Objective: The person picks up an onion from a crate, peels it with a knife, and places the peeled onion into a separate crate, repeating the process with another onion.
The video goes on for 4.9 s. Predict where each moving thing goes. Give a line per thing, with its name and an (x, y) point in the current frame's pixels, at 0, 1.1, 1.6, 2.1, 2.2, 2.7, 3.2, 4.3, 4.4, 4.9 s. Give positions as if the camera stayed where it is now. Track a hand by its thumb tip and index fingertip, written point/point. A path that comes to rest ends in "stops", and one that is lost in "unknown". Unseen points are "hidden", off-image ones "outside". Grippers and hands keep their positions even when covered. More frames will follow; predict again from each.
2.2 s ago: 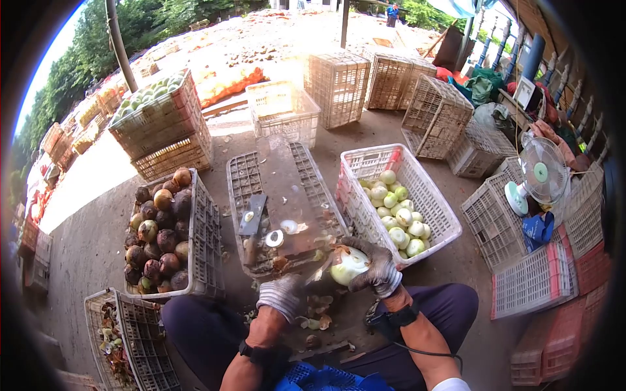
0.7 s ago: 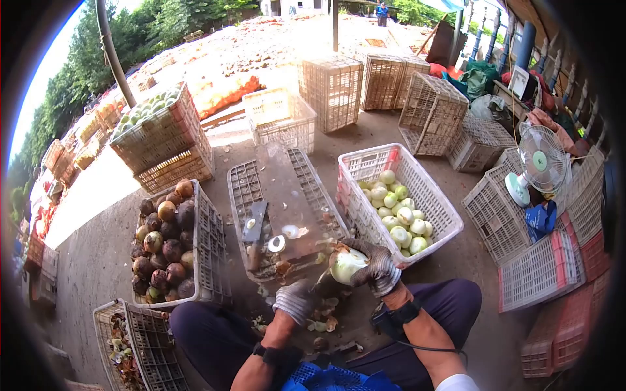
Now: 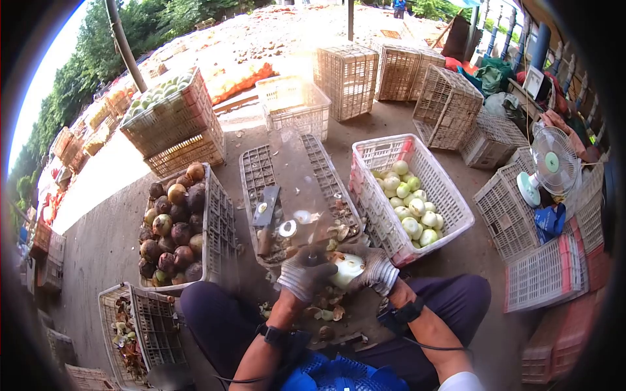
large pale green onion: (346, 270) (352, 261) (353, 261) (354, 261) (351, 263) (352, 261) (334, 253) (348, 262) (346, 263) (365, 245)
small curved peeling knife: (315, 244) hidden hidden (335, 263) hidden hidden hidden (324, 241) (318, 243) (333, 256)
left hand: (332, 266)/(326, 253) (308, 261)/(303, 252) (323, 280)/(316, 276) (329, 279)/(324, 272) (326, 277)/(320, 269) (335, 285)/(336, 275) (340, 277)/(331, 253) (331, 269)/(327, 259) (329, 268)/(324, 259) (318, 269)/(313, 260)
right hand: (347, 292)/(339, 248) (361, 276)/(349, 243) (360, 278)/(352, 240) (358, 280)/(352, 240) (362, 280)/(348, 242) (365, 280)/(350, 237) (345, 274)/(348, 233) (349, 279)/(344, 240) (352, 280)/(344, 241) (373, 248)/(362, 234)

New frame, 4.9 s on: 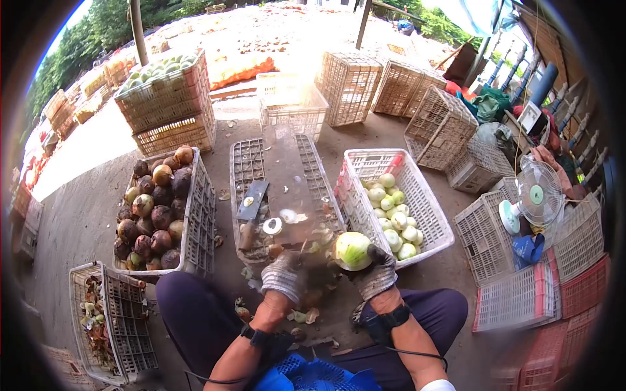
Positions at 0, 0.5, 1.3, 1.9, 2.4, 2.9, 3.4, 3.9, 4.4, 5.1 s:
large pale green onion: (353, 251) (357, 248) (359, 250) (358, 250) (346, 259) (330, 277) (340, 272) (327, 286) (330, 281) (328, 273)
small curved peeling knife: (320, 259) (332, 272) (332, 269) (330, 271) hidden hidden hidden (305, 239) (286, 236) (277, 230)
left hand: (303, 270)/(299, 261) (327, 290)/(318, 266) (330, 290)/(317, 268) (331, 288)/(327, 274) (322, 272)/(319, 259) (304, 269)/(302, 258) (300, 257)/(295, 248) (310, 273)/(308, 259) (304, 264)/(299, 254) (303, 270)/(303, 261)
right hand: (362, 255)/(350, 240) (379, 240)/(356, 234) (379, 242)/(356, 235) (380, 242)/(355, 234) (361, 257)/(344, 245) (344, 283)/(326, 256) (354, 297)/(332, 245) (330, 309)/(318, 260) (334, 306)/(321, 252) (324, 293)/(325, 253)

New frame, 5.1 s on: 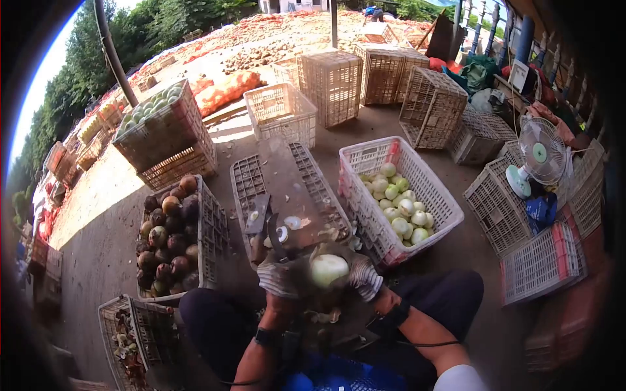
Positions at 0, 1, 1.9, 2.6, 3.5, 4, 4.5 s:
large pale green onion: (329, 270) (333, 274) (352, 259) (343, 263) (349, 255) (349, 257) (354, 264)
small curved peeling knife: (275, 238) (282, 243) (297, 238) (305, 244) (319, 269) (333, 281) (337, 279)
left hand: (305, 271)/(304, 262) (296, 263)/(292, 256) (313, 272)/(309, 255) (315, 275)/(313, 260) (321, 282)/(312, 276) (318, 292)/(315, 287) (321, 289)/(317, 286)
right hand: (327, 289)/(324, 252) (341, 300)/(326, 246) (350, 269)/(348, 253) (338, 267)/(330, 248) (341, 279)/(351, 227) (346, 266)/(344, 238) (351, 276)/(348, 239)

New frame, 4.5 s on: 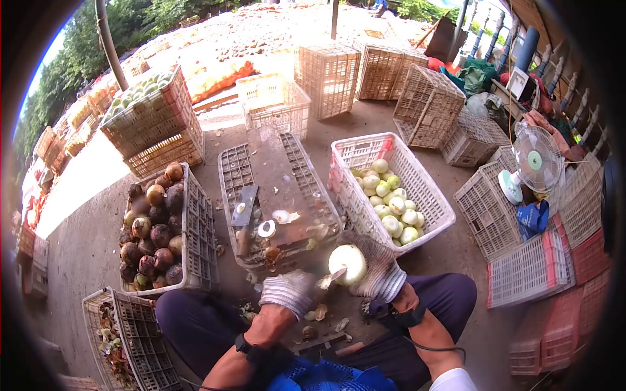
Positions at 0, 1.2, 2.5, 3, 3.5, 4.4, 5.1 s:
small curved peeling knife: (328, 280) (305, 277) (319, 282) (310, 276) (322, 283) (319, 277) (307, 283)
left hand: (311, 289)/(306, 286) (287, 282)/(289, 273) (302, 289)/(297, 281) (299, 284)/(297, 273) (301, 293)/(297, 288) (294, 281)/(297, 269) (295, 291)/(299, 280)
right hand: (343, 277)/(342, 239) (352, 298)/(339, 254) (334, 284)/(334, 258) (343, 283)/(348, 247) (339, 275)/(341, 249) (339, 289)/(336, 242) (342, 295)/(339, 244)

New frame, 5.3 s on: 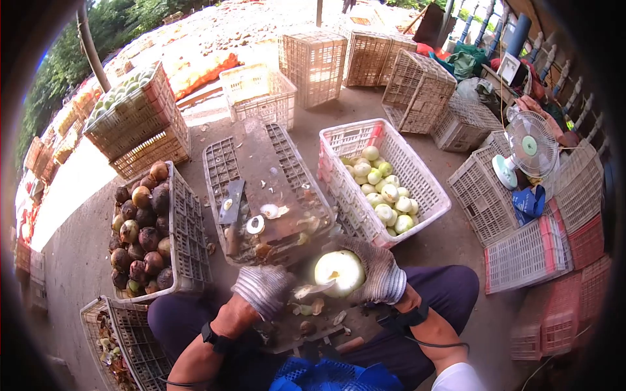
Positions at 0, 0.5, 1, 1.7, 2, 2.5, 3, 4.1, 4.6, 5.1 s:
large pale green onion: (339, 273) (363, 234) (411, 199) hidden hidden hidden hidden hidden hidden hidden
small curved peeling knife: (309, 289) (265, 251) (288, 245) (304, 249) (305, 242) (315, 230) (315, 251) (324, 260) (317, 263) (312, 254)
peeled white onion with brown blemish: (389, 193) (389, 193) (389, 193) (387, 189) (389, 185) (344, 205) (334, 233) (349, 226) (389, 191) hidden
left hand: (288, 293)/(288, 284) (265, 270)/(261, 257) (273, 270)/(269, 256) (287, 261)/(287, 249) (295, 254)/(292, 242) (317, 253)/(315, 236) (324, 299)/(325, 287) (321, 305)/(335, 295) (300, 292)/(296, 278) (303, 282)/(304, 271)
right hand: (331, 294)/(327, 249) (361, 250)/(368, 207) (416, 217)/(414, 191) (391, 190)/(385, 180) (389, 191)/(390, 177) (350, 222)/(337, 181) (336, 255)/(331, 205) (344, 252)/(352, 205) (382, 204)/(398, 186) (355, 218)/(348, 206)

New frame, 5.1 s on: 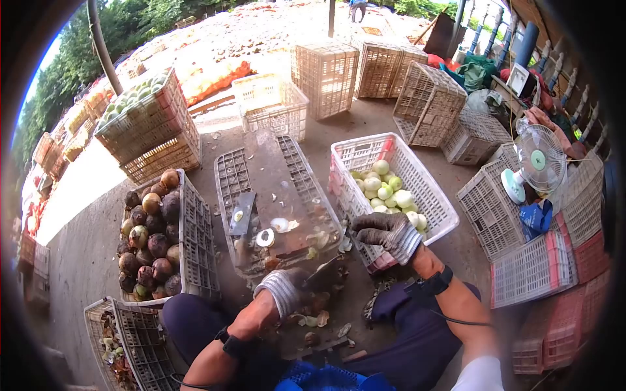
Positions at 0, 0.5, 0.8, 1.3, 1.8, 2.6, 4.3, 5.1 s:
small curved peeling knife: (321, 271) (270, 252) (169, 240) (174, 210) (178, 192) hidden (135, 203) hidden
left hand: (311, 298)/(312, 287) (270, 284)/(268, 267) (161, 245)/(152, 227) (173, 192)/(173, 195) (166, 197)/(164, 200) (173, 190)/(172, 195) (144, 223)/(143, 224) (283, 283)/(271, 266)
right hand: (364, 237)/(358, 225) (337, 271)/(326, 264) (313, 293)/(307, 288) (297, 283)/(293, 276) (299, 279)/(295, 274) (292, 271)/(286, 268) (258, 280)/(257, 269) (226, 285)/(216, 274)

